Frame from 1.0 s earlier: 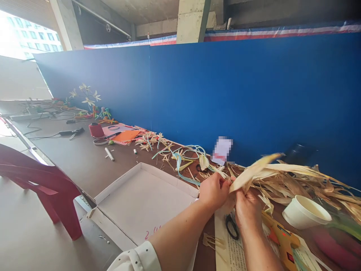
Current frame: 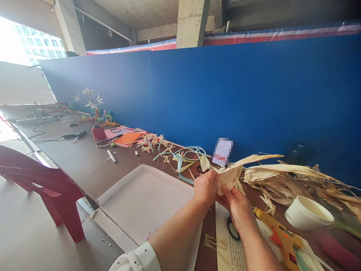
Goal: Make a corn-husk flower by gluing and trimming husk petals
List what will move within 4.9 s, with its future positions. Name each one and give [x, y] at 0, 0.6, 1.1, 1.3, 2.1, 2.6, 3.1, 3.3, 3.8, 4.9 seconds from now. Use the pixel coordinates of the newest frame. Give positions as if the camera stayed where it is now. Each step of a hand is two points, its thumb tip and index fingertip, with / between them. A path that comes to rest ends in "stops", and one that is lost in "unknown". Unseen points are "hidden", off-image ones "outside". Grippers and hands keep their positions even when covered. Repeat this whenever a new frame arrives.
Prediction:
dried corn husk piece: [237, 171] [262, 174] [266, 174] [268, 174] [259, 174] [259, 173] [254, 170] [244, 166] [250, 170] [251, 170]
left hand: [217, 175]/[217, 178] [225, 189]/[226, 188] [233, 192]/[236, 191] [236, 195]/[239, 190] [234, 195]/[234, 192] [229, 184]/[227, 187] [226, 186]/[224, 189] [224, 184]/[222, 186] [226, 186]/[222, 188] [229, 188]/[226, 190]
right hand: [223, 186]/[221, 185] [234, 185]/[229, 184] unknown

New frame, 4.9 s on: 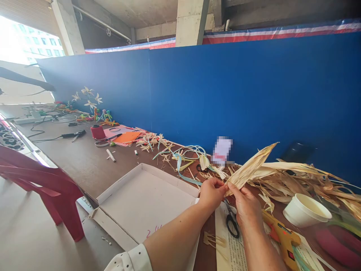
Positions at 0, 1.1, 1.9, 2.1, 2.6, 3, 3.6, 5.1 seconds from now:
dried corn husk piece: [250, 168] [254, 172] [242, 167] [243, 168] [243, 170] [243, 169] [244, 172] [248, 169]
left hand: [228, 186]/[225, 188] [227, 188]/[230, 186] [223, 186]/[223, 187] [224, 186]/[224, 187] [227, 188]/[230, 186] [230, 192]/[231, 190] [230, 195]/[230, 194] [230, 191]/[232, 188]
right hand: [227, 181]/[229, 181] [231, 184]/[231, 182] [229, 184]/[231, 185] [229, 184]/[232, 185] [230, 184]/[233, 187] [231, 184]/[234, 187] [231, 183]/[233, 188] [230, 184]/[233, 184]

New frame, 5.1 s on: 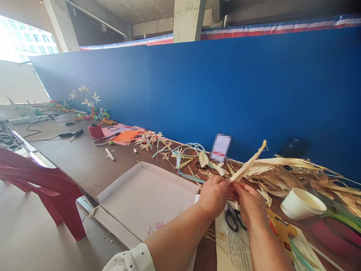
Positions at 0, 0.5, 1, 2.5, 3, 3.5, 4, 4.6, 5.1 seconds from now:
dried corn husk piece: [247, 165] [246, 165] [244, 164] [240, 167] [245, 168] [241, 170] [242, 171] [234, 165] [237, 165]
left hand: [229, 187]/[231, 184] [227, 188]/[228, 185] [226, 189]/[227, 188] [229, 185]/[225, 187] [233, 187]/[229, 189] [237, 191]/[228, 191] [239, 188]/[230, 190] [227, 183]/[224, 186] [223, 183]/[225, 183]

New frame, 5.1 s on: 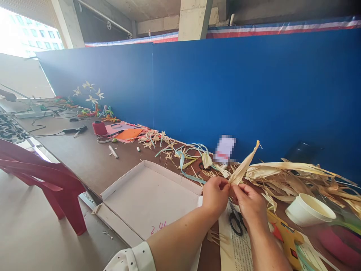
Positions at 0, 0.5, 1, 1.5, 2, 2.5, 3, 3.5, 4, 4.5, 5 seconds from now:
dried corn husk piece: [243, 167] [247, 167] [246, 165] [250, 165] [255, 163] [256, 162] [254, 165] [255, 167] [250, 164] [212, 147] [214, 148]
left hand: [228, 185]/[230, 185] [233, 189]/[235, 188] [232, 188]/[233, 190] [234, 189]/[236, 184] [234, 192]/[237, 182] [235, 192]/[237, 183] [234, 195]/[235, 189] [231, 183]/[232, 180] [237, 187]/[235, 192] [215, 167]/[215, 172] [217, 166]/[216, 173]

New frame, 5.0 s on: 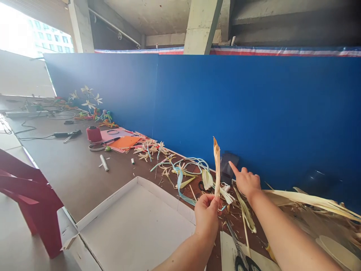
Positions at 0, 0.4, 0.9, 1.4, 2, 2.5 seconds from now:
dried corn husk piece: [217, 169] [218, 168] [225, 171] [240, 182] [255, 193] [250, 191]
left hand: [220, 193]/[219, 200] [221, 193]/[219, 201] [226, 198]/[222, 204] [236, 209]/[229, 213] [238, 223]/[235, 224] [235, 223]/[231, 222]
right hand: [242, 174]/[231, 162] [244, 165]/[246, 165] [234, 204]/[232, 205] unknown

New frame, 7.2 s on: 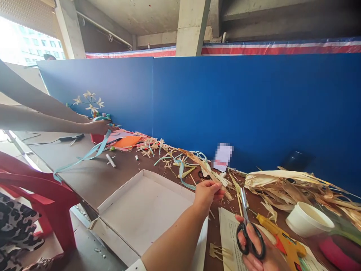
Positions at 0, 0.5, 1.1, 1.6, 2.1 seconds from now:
black-handled scissors: [247, 224] [233, 229] [226, 209] [228, 198] [229, 200]
left hand: [224, 181]/[219, 186] [218, 176]/[215, 182] [216, 172]/[213, 178] [221, 171]/[218, 177] [220, 171]/[217, 178]
right hand: [248, 222]/[239, 221] [229, 227]/[226, 229] [219, 209]/[220, 207] [224, 199]/[222, 199] [225, 198]/[223, 200]

